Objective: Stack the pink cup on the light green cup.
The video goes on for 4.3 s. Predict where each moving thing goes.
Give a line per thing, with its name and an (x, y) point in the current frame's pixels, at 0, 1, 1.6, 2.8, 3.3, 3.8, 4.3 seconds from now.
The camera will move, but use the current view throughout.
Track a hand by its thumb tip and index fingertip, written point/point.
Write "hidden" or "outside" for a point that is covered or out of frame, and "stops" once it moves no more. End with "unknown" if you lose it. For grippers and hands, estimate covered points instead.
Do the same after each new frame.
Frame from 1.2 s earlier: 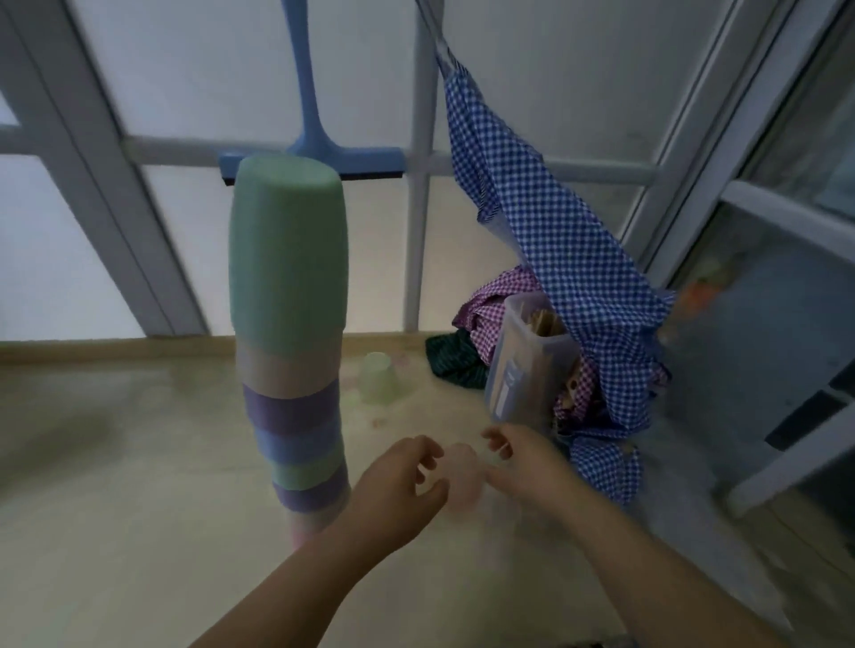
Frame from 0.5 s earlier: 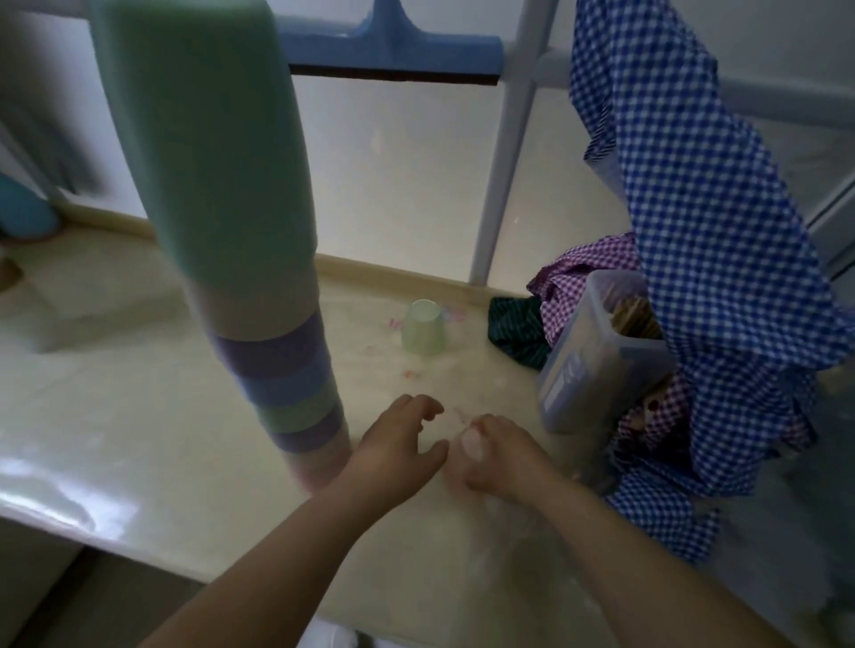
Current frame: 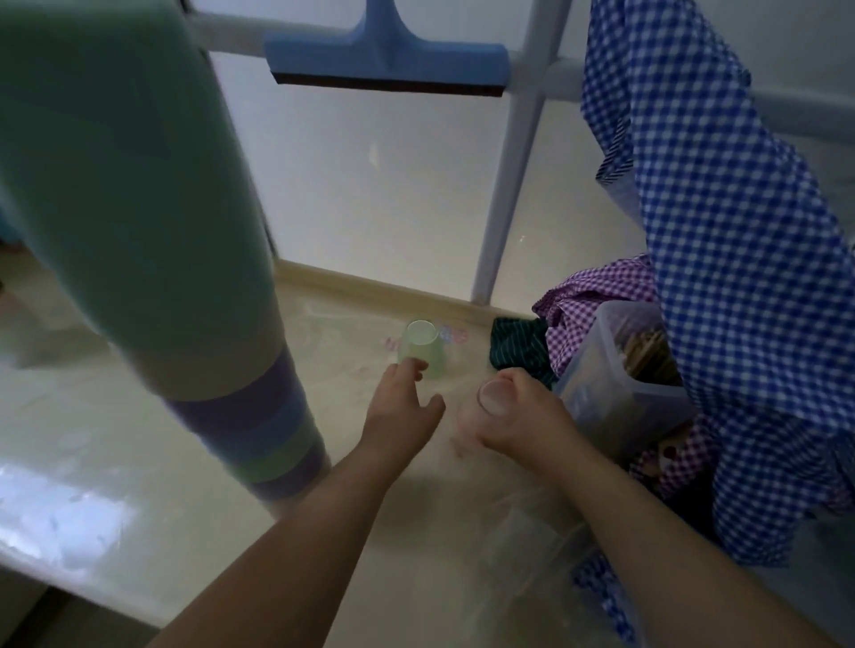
translucent pink cup: (486, 409) (491, 411) (435, 586) outside outside outside outside
translucent light green cup: (422, 346) (431, 361) (380, 515) outside outside outside outside
left hand: (440, 394)/(425, 363) (453, 382)/(410, 341) (400, 567)/(381, 469) outside outside outside outside
right hand: (466, 409)/(488, 380) (470, 416)/(484, 380) (432, 576)/(457, 537) outside outside outside outside

